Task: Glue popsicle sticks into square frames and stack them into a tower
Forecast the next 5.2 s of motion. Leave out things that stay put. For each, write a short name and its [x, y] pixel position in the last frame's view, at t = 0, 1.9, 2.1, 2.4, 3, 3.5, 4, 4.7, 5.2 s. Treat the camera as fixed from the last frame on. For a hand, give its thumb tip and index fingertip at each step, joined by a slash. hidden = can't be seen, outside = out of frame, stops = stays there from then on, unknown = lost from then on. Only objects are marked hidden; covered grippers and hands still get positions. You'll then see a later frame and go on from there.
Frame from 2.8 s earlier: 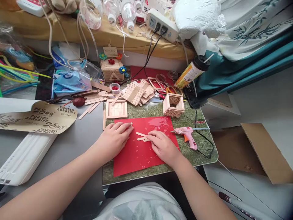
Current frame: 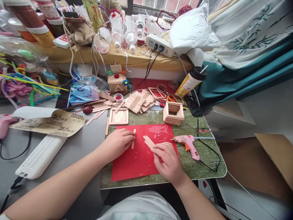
pink hot glue gun: [188, 142] [153, 127] [154, 124] [154, 128] [150, 133] stops
wooden popsicle stick: [149, 143] [143, 138] stops
wooden popsicle stick: [150, 147] [136, 136] stops
left hand: [133, 141]/[136, 142] [130, 146]/[135, 140] stops
right hand: [158, 155]/[153, 151] [150, 132]/[146, 126] [149, 130]/[144, 124] [148, 133]/[143, 127] [145, 135]/[144, 132] [147, 134]/[144, 131] [145, 134]/[145, 134] stops

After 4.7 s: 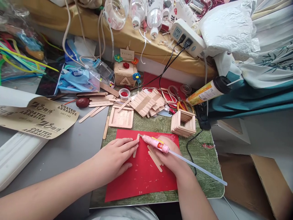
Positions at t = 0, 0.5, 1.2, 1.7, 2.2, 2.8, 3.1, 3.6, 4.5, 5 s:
pink hot glue gun: [158, 144] [158, 144] [162, 148] [164, 164] [158, 162] [159, 163] [158, 163] [158, 164] [184, 151] [185, 151]
wooden popsicle stick: [136, 145] [137, 145] [137, 146] [137, 146] [136, 146] [137, 145] [136, 145] [136, 145] [137, 147] [135, 153]
left hand: [129, 160]/[140, 147] [131, 160]/[140, 146] [132, 158]/[140, 147] [130, 155]/[138, 149] [124, 154]/[139, 149] [124, 154]/[138, 149] [124, 154]/[138, 149] [124, 154]/[138, 149] [125, 155]/[139, 150] [128, 158]/[137, 158]
right hand: [152, 145]/[149, 145] [152, 145]/[150, 144] [157, 148]/[155, 145] [155, 165]/[155, 164] [152, 163]/[155, 167] [151, 162]/[159, 167] [151, 162]/[158, 167] [151, 162]/[158, 167] [182, 154]/[189, 159] [165, 160]/[161, 161]

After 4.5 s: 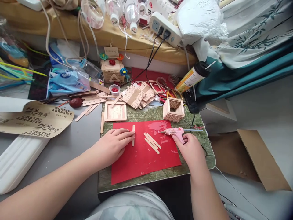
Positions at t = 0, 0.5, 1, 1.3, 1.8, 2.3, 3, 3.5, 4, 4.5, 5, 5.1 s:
wooden popsicle stick: [133, 136] [132, 141] [132, 139] [130, 140] stops
wooden popsicle stick: [154, 141] [154, 140] [148, 142] [142, 134] [141, 133] [141, 131] [138, 133] stops
left hand: [123, 144]/[135, 139] [126, 146]/[135, 145] [126, 144]/[133, 143] stops
right hand: [175, 136]/[182, 141] [160, 144]/[157, 145] [155, 145]/[152, 147] [149, 138]/[143, 136] [146, 137]/[142, 136] [139, 130]/[139, 134] [137, 132]/[135, 134] [135, 133]/[132, 135] stops

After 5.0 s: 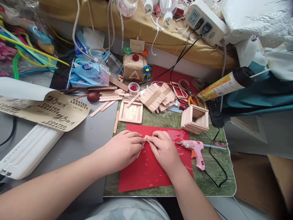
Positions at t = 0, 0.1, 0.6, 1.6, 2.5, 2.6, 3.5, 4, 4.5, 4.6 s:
wooden popsicle stick: [142, 146] [142, 146] [142, 145] [145, 141] [144, 137] stops
wooden popsicle stick: [152, 141] [152, 141] [152, 140] [156, 132] [154, 127] stops
wooden popsicle stick: hidden hidden hidden [158, 153] [153, 144] [152, 145] [151, 148] stops
left hand: [141, 149]/[143, 150] [141, 149]/[144, 150] [141, 148]/[144, 149] [139, 148]/[149, 142] [138, 144]/[147, 139] stops
right hand: [150, 140]/[145, 140] [150, 141]/[146, 139] [150, 140]/[145, 138] [158, 153]/[157, 154] [155, 148]/[147, 142] [155, 148]/[147, 141] [149, 150]/[144, 148] [147, 149]/[143, 149] stops

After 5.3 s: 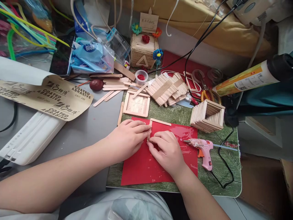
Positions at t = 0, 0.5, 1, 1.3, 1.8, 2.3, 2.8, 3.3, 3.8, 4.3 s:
wooden popsicle stick: [149, 131] [149, 131] [148, 137] stops
wooden popsicle stick: [161, 122] [161, 122] [159, 131] [159, 131] [161, 133] [161, 133] [161, 132] [162, 133] [162, 133] [160, 130]
wooden popsicle stick: [156, 144] [156, 146] [153, 154] [153, 153] [153, 154] [152, 155] [152, 155] [152, 156] [154, 155] [156, 153]
wooden popsicle stick: hidden hidden [167, 158] [167, 158] hidden hidden hidden hidden hidden [173, 153]
left hand: [144, 139]/[151, 134] [145, 139]/[151, 135] [145, 142]/[148, 144] [144, 142]/[148, 143] stops
right hand: [151, 142]/[149, 144] [151, 143]/[149, 144] [156, 130]/[152, 128] [155, 128]/[152, 128] [158, 144]/[154, 141] [145, 149]/[144, 151] [145, 149]/[144, 154] [145, 150]/[143, 153] [158, 158]/[157, 154] [171, 160]/[168, 145]

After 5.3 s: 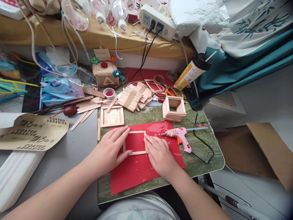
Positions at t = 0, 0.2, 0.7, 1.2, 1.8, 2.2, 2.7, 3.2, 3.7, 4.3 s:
wooden popsicle stick: [125, 144] [124, 144] [123, 143] [124, 144] [122, 144] [122, 146] [122, 149] [124, 149] hidden hidden
wooden popsicle stick: [136, 132] [134, 132] [131, 134] [131, 135] [132, 134] [136, 134] [135, 136] [136, 135] [142, 137] [142, 134]
wooden popsicle stick: [136, 153] [135, 153] [133, 155] [133, 155] [132, 156] [133, 156] [133, 159] [135, 157] [139, 159] [140, 156]
wooden popsicle stick: [146, 142] [146, 143] hidden hidden [144, 147] [146, 143] [145, 146] stops
left hand: [129, 149]/[132, 130] [125, 143]/[125, 136] [122, 148]/[129, 144] [117, 154]/[126, 148] [124, 149]/[126, 146] [130, 153]/[137, 137] [132, 158]/[137, 137] [135, 159]/[140, 137] [144, 153]/[148, 134] [142, 152]/[146, 136]
right hand: [150, 151]/[143, 140] [150, 150]/[143, 140] [127, 134]/[125, 135] [125, 133]/[123, 136] [134, 132]/[127, 131] [150, 153]/[143, 145] [150, 155]/[143, 149] [151, 155]/[144, 148] [149, 159]/[144, 154] [151, 165]/[146, 161]

